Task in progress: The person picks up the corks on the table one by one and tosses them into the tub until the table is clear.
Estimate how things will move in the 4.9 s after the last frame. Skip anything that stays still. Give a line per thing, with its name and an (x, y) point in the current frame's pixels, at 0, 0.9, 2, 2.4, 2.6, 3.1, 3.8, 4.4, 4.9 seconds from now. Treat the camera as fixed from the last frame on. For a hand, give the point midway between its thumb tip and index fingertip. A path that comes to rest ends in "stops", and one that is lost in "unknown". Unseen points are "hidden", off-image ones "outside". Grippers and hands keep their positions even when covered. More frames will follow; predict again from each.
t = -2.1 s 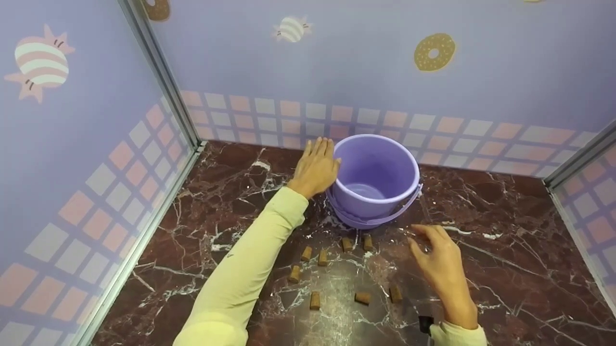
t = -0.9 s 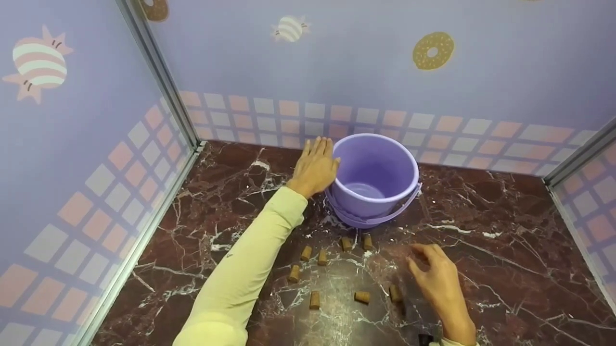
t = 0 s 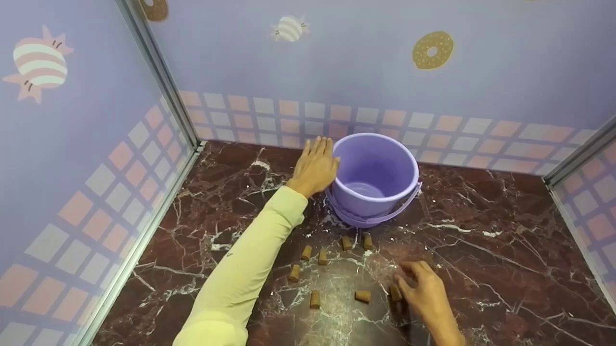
brown cork: (395, 292) (395, 292) (395, 290) (396, 289) (395, 289) (398, 284) (404, 269) (409, 255) (413, 245)
right hand: (394, 268) (388, 279) (389, 283) (388, 284) (388, 283) (390, 278) (396, 264) (400, 250) (403, 240)

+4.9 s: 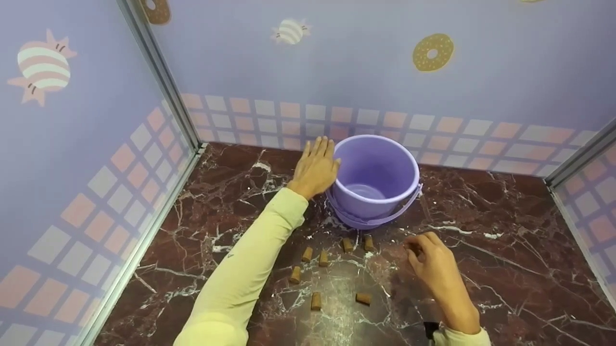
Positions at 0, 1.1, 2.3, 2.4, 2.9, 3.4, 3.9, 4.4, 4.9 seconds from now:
brown cork: (414, 247) (417, 217) (409, 193) (408, 192) (403, 188) (398, 185) (396, 183) (394, 182) hidden
right hand: (404, 242) (407, 211) (401, 186) (399, 186) (394, 182) (390, 180) stops

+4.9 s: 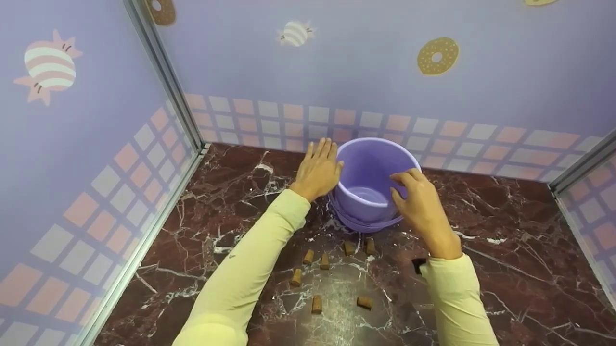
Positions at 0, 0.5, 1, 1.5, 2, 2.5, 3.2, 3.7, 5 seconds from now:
right hand: (389, 181) (390, 183) (392, 186) (393, 191) (394, 198) (394, 207) (387, 219) (384, 225) (376, 238)

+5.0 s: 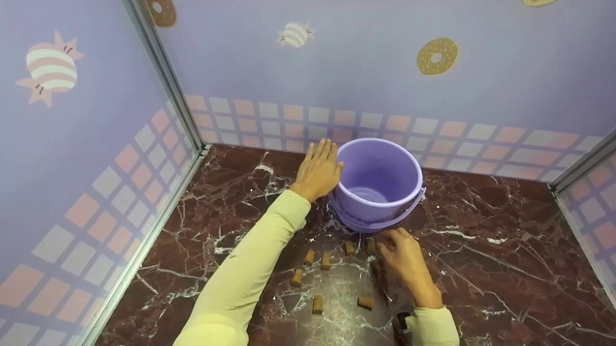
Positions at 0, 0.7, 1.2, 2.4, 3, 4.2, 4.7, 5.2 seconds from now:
brown cork: (371, 247) (371, 247) (371, 247) (372, 245) (374, 245) (378, 244) (381, 239) (383, 235)

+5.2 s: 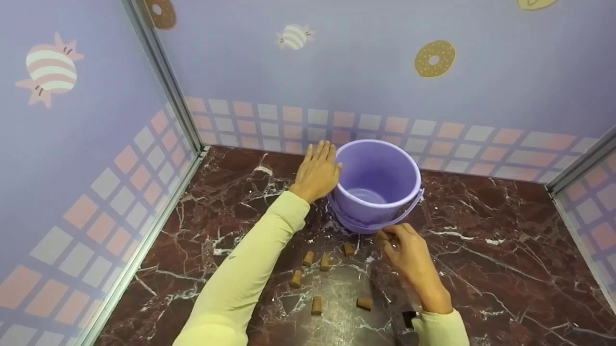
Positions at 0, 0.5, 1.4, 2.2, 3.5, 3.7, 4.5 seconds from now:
brown cork: (382, 235) (387, 228) (393, 212) (393, 196) (385, 188) hidden hidden
right hand: (382, 232) (385, 225) (390, 208) (390, 193) (381, 187) (382, 186) (387, 183)

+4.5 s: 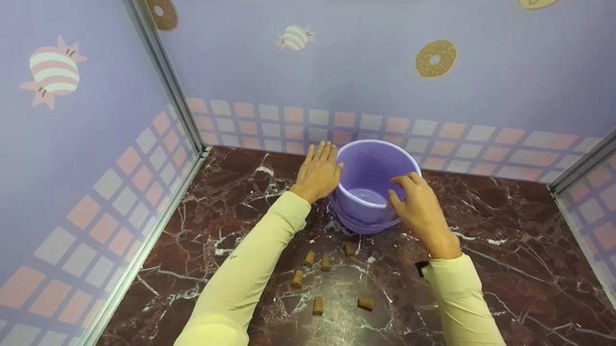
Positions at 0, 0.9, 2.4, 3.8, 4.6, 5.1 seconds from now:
left hand: (335, 150) (335, 150) (335, 150) (336, 149) (329, 162) (323, 180)
right hand: (388, 183) (401, 173) (410, 172) (408, 172) unknown

